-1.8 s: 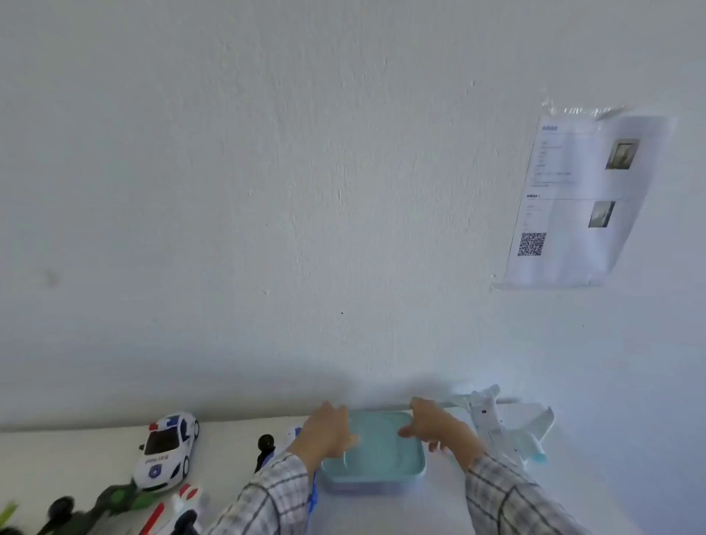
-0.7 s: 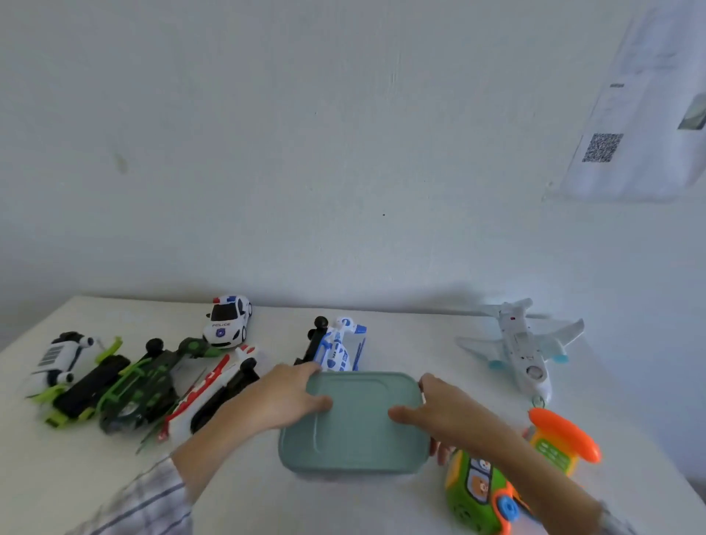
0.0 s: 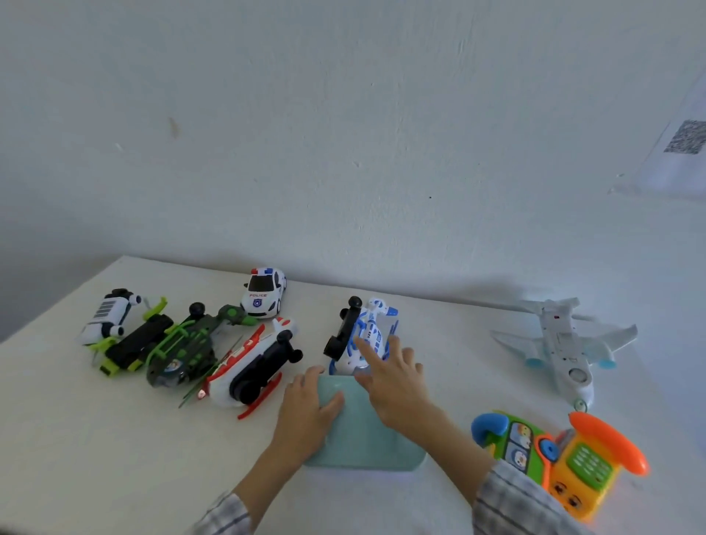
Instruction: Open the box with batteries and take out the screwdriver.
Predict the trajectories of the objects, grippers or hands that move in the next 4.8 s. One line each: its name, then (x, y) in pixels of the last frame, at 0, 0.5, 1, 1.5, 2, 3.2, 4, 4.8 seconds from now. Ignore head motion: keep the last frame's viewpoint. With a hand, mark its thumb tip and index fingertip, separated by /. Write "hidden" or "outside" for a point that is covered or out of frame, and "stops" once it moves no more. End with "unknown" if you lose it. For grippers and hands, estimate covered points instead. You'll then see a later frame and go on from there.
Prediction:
teal box lid: (362, 428) (358, 428) (365, 423) (362, 424) (358, 424) (390, 392) (413, 435) (422, 427)
translucent plastic battery box: (362, 441) (359, 441) (364, 436) (363, 437) (358, 438) (337, 424) (310, 404) (318, 396)
left hand: (348, 391)/(328, 373) (317, 382)/(314, 378) (297, 380)/(308, 375) (312, 378)/(317, 381) (316, 383)/(318, 383) (281, 394)/(285, 395) (251, 420)/(272, 401) (292, 410)/(290, 388)
right hand: (366, 376)/(358, 336) (364, 354)/(353, 332) (309, 366)/(313, 379) (326, 361)/(325, 367) (383, 370)/(391, 379) (411, 374)/(438, 371) (338, 521)/(361, 462) (356, 440)/(387, 422)

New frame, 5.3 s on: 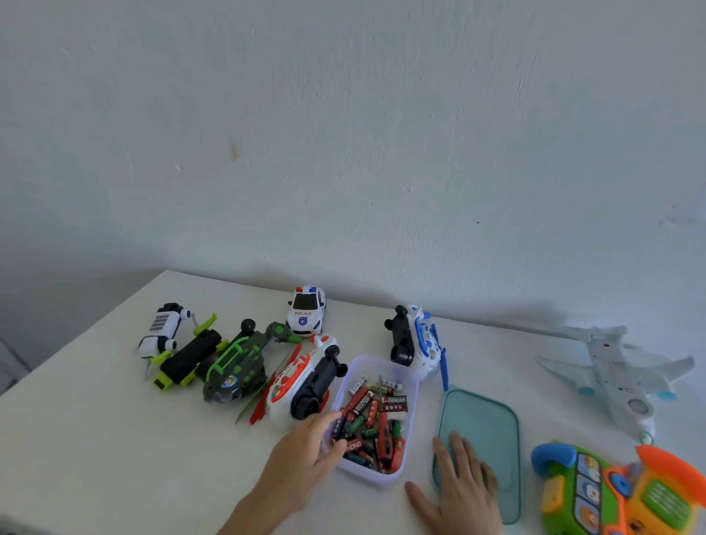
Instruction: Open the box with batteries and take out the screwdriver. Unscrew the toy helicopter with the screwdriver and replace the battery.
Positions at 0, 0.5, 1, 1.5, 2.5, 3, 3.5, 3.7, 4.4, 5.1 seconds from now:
red and white toy helicopter: (302, 383) (304, 382) (305, 384) (238, 423) (264, 413) (264, 411) (266, 410) (265, 410) (265, 407) (253, 401)
red-handled screwdriver: (384, 432) (384, 432) (384, 432) (384, 432) (383, 433) (404, 415) (308, 379) (290, 372) (354, 412) (315, 375)
left hand: (345, 430)/(344, 400) (301, 429)/(299, 374) (307, 434)/(303, 386) (215, 454)/(240, 404) (272, 421)/(277, 404) (273, 421)/(278, 403) (276, 419)/(282, 398) (274, 419)/(281, 398) (277, 416)/(283, 395) (251, 415)/(250, 374)
right hand: (412, 469)/(435, 455) (371, 474)/(415, 428) (387, 464)/(407, 442) (390, 468)/(408, 446) (368, 443)/(386, 449) (407, 414)/(408, 422) (321, 349)/(310, 360) (279, 347)/(287, 359) (378, 408)/(353, 412) (332, 351)/(320, 357)

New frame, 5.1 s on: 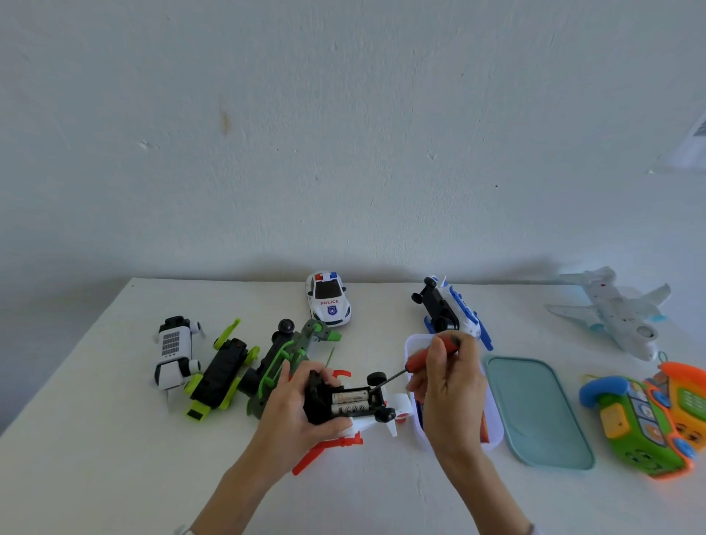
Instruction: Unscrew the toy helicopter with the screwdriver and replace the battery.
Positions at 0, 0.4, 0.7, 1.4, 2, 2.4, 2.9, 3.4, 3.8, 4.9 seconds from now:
red-handled screwdriver: (411, 366) (414, 371) (423, 386) (385, 426) (548, 380) (547, 390) (367, 346) (321, 352) (311, 346) (439, 347)
white AA battery: (351, 396) (348, 398) (353, 396) (340, 397) (514, 386) (529, 421) (567, 449) stops
white AA battery: (352, 407) (350, 411) (351, 409) (341, 410) (354, 411) (355, 412) (355, 410) (353, 413) (354, 408) (404, 350)
left hand: (355, 424)/(336, 381) (357, 423)/(337, 390) (359, 422)/(336, 388) (362, 414)/(341, 389) (361, 428)/(343, 387) (358, 428)/(346, 383) (359, 432)/(344, 397) (360, 427)/(350, 394) (357, 427)/(345, 398) (356, 435)/(345, 396)
right hand: (437, 338)/(427, 347) (453, 344)/(436, 352) (453, 371)/(444, 386) (349, 387)/(362, 391) (521, 375)/(528, 375) (524, 382)/(533, 388) (358, 319)/(365, 325) (293, 352)/(307, 342) (276, 346)/(292, 334) (401, 352)/(422, 353)

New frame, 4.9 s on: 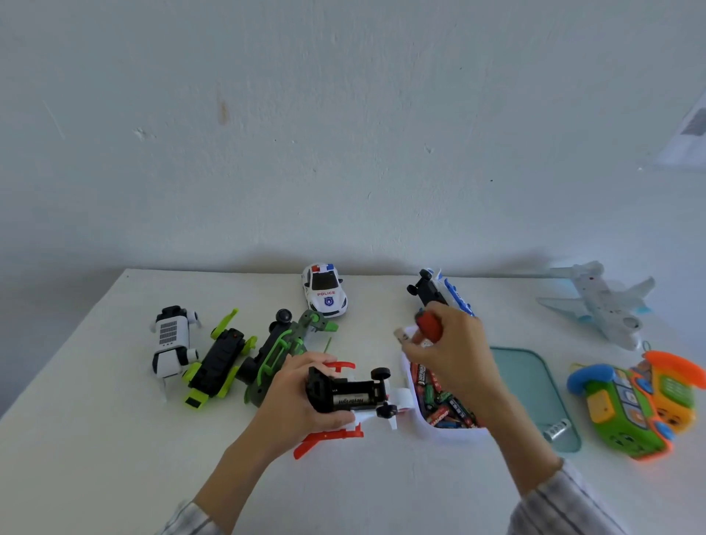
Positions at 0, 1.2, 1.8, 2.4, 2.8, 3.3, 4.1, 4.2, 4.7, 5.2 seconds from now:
red-handled screwdriver: (436, 335) (395, 351) (402, 359) (426, 391) (429, 401) (373, 424) (536, 393) (510, 356) (370, 353) (371, 346)
white AA battery: (403, 338) (552, 410) stops
white AA battery: (351, 399) (353, 403) (355, 401) (355, 396) (358, 397) hidden hidden hidden (542, 424) (542, 424)
right hand: (399, 341)/(419, 341) (369, 338)/(386, 348) (379, 343)/(394, 363) (442, 373)/(434, 386) (401, 379)/(397, 375) (345, 404)/(350, 406) (521, 392)/(529, 384) (495, 356)/(494, 342) (374, 354)/(367, 357) (387, 355)/(381, 350)

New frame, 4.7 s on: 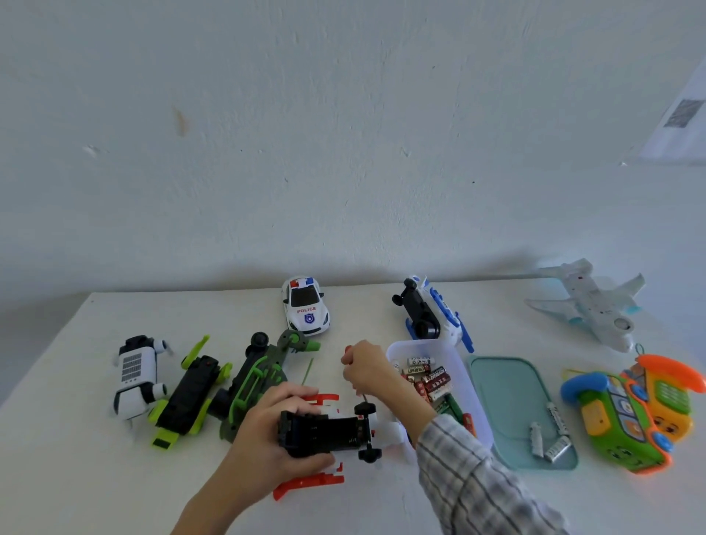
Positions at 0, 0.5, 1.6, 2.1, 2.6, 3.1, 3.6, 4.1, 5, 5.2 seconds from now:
red and white toy helicopter: (325, 437) (320, 430) (305, 428) (310, 418) (310, 413) (310, 413) (309, 412) (303, 418) (311, 407) (308, 409)
white AA battery: (557, 418) (557, 418) (557, 418) hidden hidden hidden hidden (496, 396) hidden hidden
white AA battery: (537, 439) (537, 439) (537, 439) (537, 439) (537, 439) (529, 433) (537, 437) (491, 403) (345, 455) (345, 453)
left hand: (338, 463)/(329, 417) (335, 456)/(317, 419) (325, 418)/(293, 410) (323, 399)/(283, 404) (313, 391)/(244, 380) (307, 400)/(250, 378) (307, 404)/(260, 376) (300, 416)/(262, 385) (306, 403)/(292, 381) (300, 408)/(286, 385)
right hand: (357, 373)/(351, 376) (371, 374)/(366, 367) (349, 369)/(352, 378) (478, 369)/(471, 364) (522, 433)/(531, 429) (526, 435)/(524, 424) (533, 426)/(533, 434) (471, 401)/(482, 405) (331, 459)/(344, 431) (333, 460)/(345, 434)

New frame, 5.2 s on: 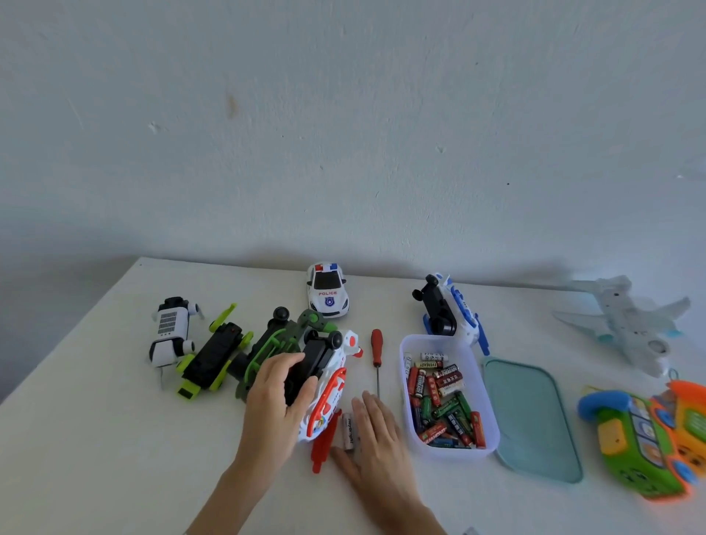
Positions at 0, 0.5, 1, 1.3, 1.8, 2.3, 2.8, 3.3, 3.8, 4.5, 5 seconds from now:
red and white toy helicopter: (318, 383) (304, 389) stops
handful of assorted batteries: hidden hidden hidden (446, 372) (443, 371) (524, 383) (518, 399) (536, 411) (532, 396) stops
small bunch of assorted batteries: hidden hidden hidden hidden (415, 368) (424, 365) (513, 393) (525, 399) stops
left hand: (310, 379)/(300, 357) (386, 390)/(379, 364) (445, 379)/(409, 342) (431, 379)/(407, 354) (417, 372)/(408, 366) (421, 380)/(418, 374) (506, 390)/(503, 379) (541, 384)/(525, 353) (446, 431)/(422, 380) (428, 419)/(409, 411) (440, 412)/(414, 421)
right hand: (335, 432)/(350, 413) (447, 399)/(439, 387) (440, 387)/(431, 349) (433, 388)/(438, 361) (453, 376)/(444, 366) (516, 375)/(534, 389) (515, 422)/(525, 395) (538, 427)/(534, 400) (451, 388)/(425, 361) (440, 379)/(438, 379) (447, 381)/(444, 386)

